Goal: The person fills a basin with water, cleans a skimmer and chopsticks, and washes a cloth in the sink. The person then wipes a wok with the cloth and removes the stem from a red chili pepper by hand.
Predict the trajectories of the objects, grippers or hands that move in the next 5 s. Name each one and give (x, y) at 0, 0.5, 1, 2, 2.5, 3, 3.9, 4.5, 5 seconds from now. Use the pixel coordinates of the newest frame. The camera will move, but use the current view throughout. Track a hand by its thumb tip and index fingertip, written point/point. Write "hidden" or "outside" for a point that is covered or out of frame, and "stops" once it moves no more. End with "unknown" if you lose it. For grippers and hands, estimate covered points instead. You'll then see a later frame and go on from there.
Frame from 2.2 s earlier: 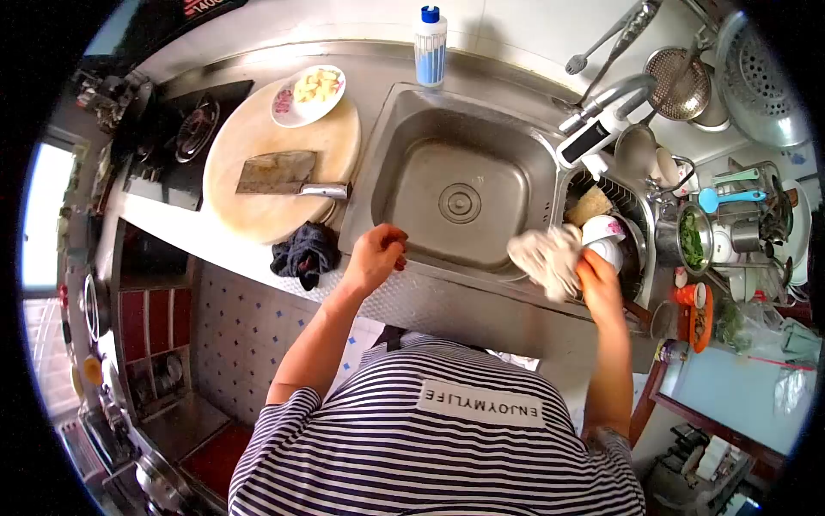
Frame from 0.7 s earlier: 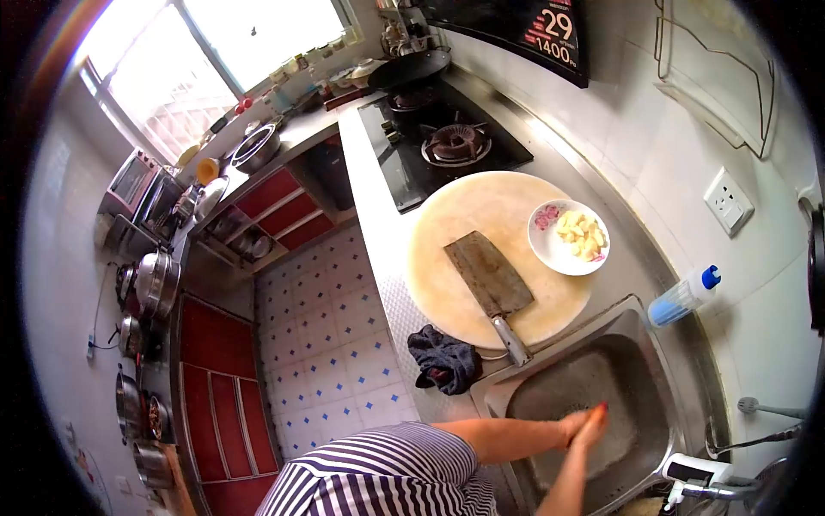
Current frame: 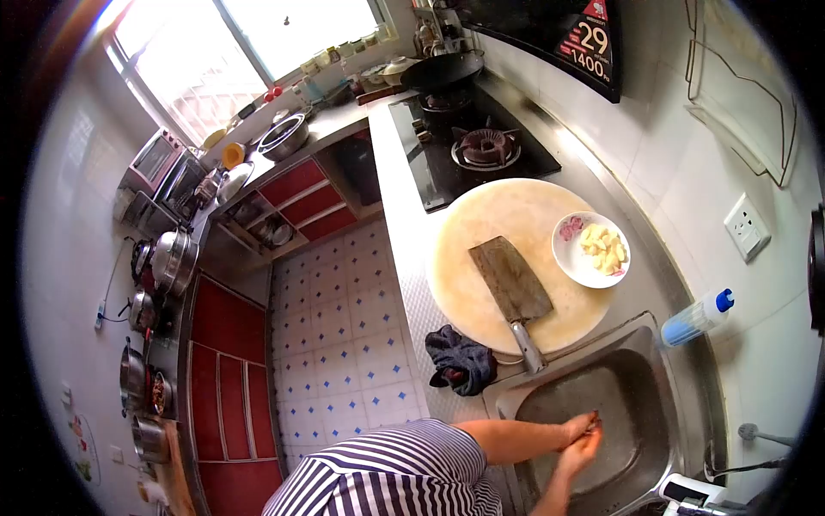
beige dishcloth: hidden (592, 445) (588, 431) (587, 436) (589, 443) (614, 446) (646, 450) (652, 453) (656, 455)
left hand: (600, 417)/(603, 437) (572, 416)/(564, 416) (589, 411)/(580, 421) (591, 414)/(584, 420) (612, 430)/(603, 428) (585, 436)/(612, 425) (606, 462)/(635, 465) (605, 473)/(631, 472) (614, 480)/(635, 478)
right hand: (589, 435)/(598, 424) (592, 458)/(591, 462) (600, 437)/(597, 438) (595, 440)/(600, 436) (610, 429)/(606, 440) (613, 449)/(612, 445) (651, 460)/(652, 447) (642, 463)/(656, 450) (647, 466)/(662, 450)

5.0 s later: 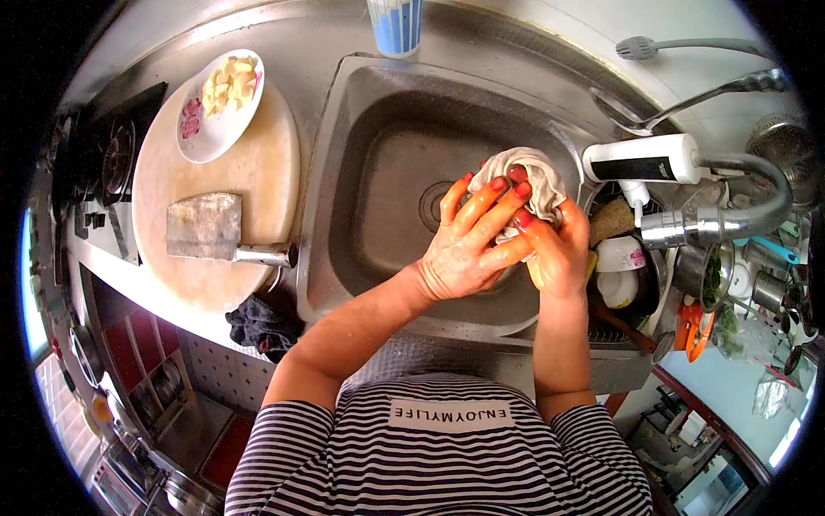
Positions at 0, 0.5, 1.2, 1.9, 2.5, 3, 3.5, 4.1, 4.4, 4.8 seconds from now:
beige dishcloth: (523, 183) (524, 184) (526, 184) (479, 198) (432, 214) (458, 209) (440, 220) (455, 196) (459, 210) (475, 197)
left hand: (508, 252)/(530, 234) (510, 253)/(529, 238) (509, 255)/(529, 244) (445, 220)/(459, 184) (419, 185)/(439, 196) (430, 179)/(429, 181) (432, 191)/(442, 200) (416, 172)/(405, 177) (445, 193)/(436, 180) (443, 188)/(454, 212)
right hand: (524, 216)/(524, 173) (525, 215)/(524, 175) (521, 219)/(523, 177) (505, 182)/(499, 181) (433, 224)/(434, 216) (489, 185)/(497, 179) (445, 207)/(450, 217) (488, 195)/(498, 195) (471, 214)/(481, 211) (506, 194)/(497, 186)

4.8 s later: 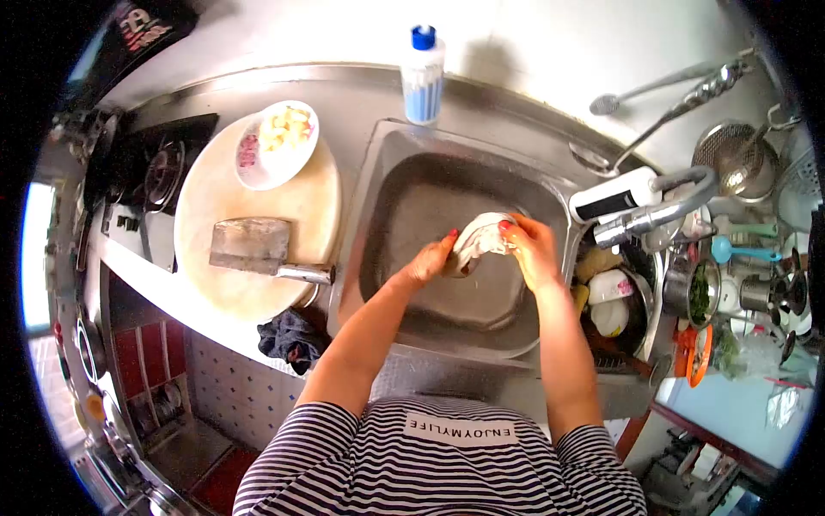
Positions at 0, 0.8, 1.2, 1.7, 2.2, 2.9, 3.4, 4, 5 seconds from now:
beige dishcloth: (481, 237) (444, 278) (436, 329) (444, 342) (451, 355) hidden hidden hidden (236, 425)
left hand: (455, 232)/(464, 254) (458, 296)/(457, 287) (455, 336)/(446, 333) (455, 317)/(455, 306) (475, 363)/(464, 359) (459, 328)/(460, 320) (499, 372)/(493, 372) (478, 347)/(476, 341) (194, 417)/(200, 404)
right hand: (503, 231)/(497, 225) (460, 296)/(461, 281) (461, 357)/(438, 317) (452, 328)/(448, 320) (460, 373)/(442, 353) (458, 355)/(457, 317) (463, 378)/(459, 350) (454, 345)/(444, 339) (241, 418)/(230, 396)

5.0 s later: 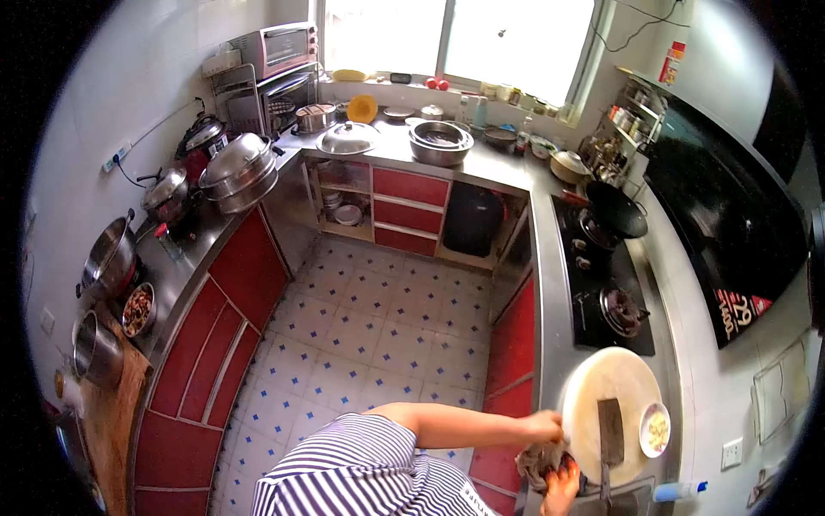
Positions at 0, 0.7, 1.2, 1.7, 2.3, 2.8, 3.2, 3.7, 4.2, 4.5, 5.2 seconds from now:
beige dishcloth: (539, 464) (467, 268) (496, 226) (495, 156) (476, 160) (507, 176) (518, 170) (532, 165) (555, 162) (617, 166) (624, 222)
left hand: (567, 437)/(564, 436) (479, 246)/(478, 240) (478, 210)/(475, 206) (470, 150)/(470, 148) (442, 210)/(439, 215) (474, 183)/(473, 186) (512, 175)/(514, 178) (544, 162)/(548, 163) (555, 135)/(555, 142) (562, 180)/(558, 196) (574, 193)/(573, 197)
right hand: (550, 471)/(564, 459) (477, 272)/(474, 271) (524, 223)/(519, 225) (521, 143)/(515, 143) (473, 151)/(476, 146) (512, 176)/(515, 173) (525, 160)/(535, 159) (540, 168)/(558, 164) (587, 179)/(578, 179) (639, 153)/(636, 154) (626, 214)/(628, 222)

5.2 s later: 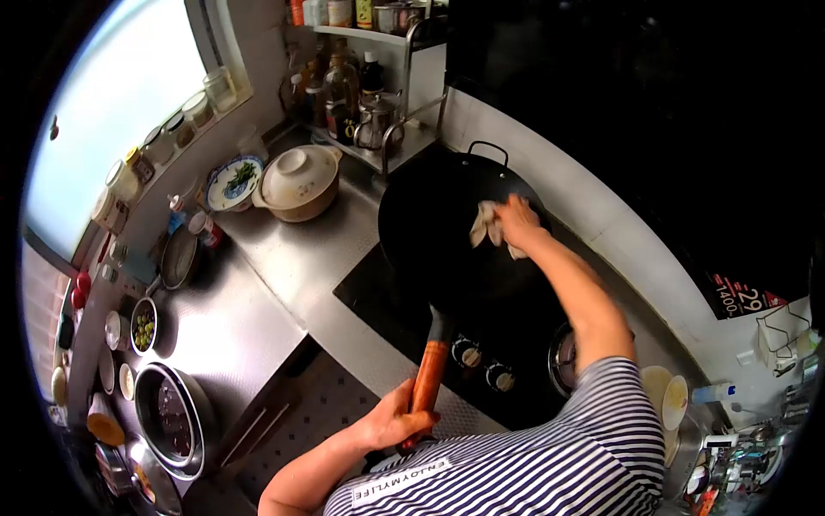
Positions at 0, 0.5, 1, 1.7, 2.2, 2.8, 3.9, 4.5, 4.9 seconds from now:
beige dishcloth: (495, 226) (492, 210) (485, 313) (540, 507) outside outside (679, 455) (669, 449) (673, 459)
left hand: (437, 419)/(432, 401) (437, 419)/(434, 399) (421, 356)/(415, 329) (512, 484)/(502, 474) outside outside (681, 474)/(679, 470) (673, 456)/(661, 455) (662, 451)/(666, 453)
right hand: (489, 210)/(497, 215) (476, 215)/(474, 212) (519, 290)/(498, 268) (657, 491)/(655, 469) outside outside (680, 472)/(684, 465) (668, 458)/(668, 454) (679, 464)/(680, 464)

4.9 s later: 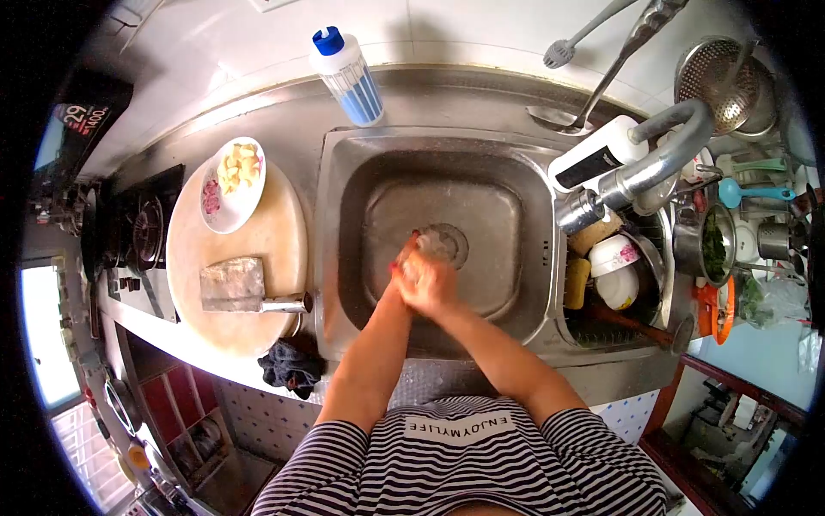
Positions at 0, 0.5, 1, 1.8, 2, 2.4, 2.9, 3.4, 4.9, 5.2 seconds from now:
beige dishcloth: (425, 252) (432, 246) (409, 270) (445, 248) (443, 247) (419, 275) (419, 288) hidden hidden hidden
left hand: (410, 241)/(428, 240) (405, 245)/(395, 247) (437, 242)/(442, 245) (430, 236)/(443, 239) (420, 237)/(448, 258) (409, 247)/(417, 252) (439, 296)/(436, 295) (448, 317)/(449, 310) (453, 330)/(453, 314) (448, 324)/(447, 319)
right hand: (397, 268)/(410, 265) (461, 269)/(458, 257) (386, 284)/(393, 281) (443, 260)/(443, 256) (449, 226)/(439, 224) (432, 301)/(421, 276) (442, 291)/(446, 262) (443, 316)/(435, 283) (432, 349)/(434, 332) (431, 341)/(435, 327)

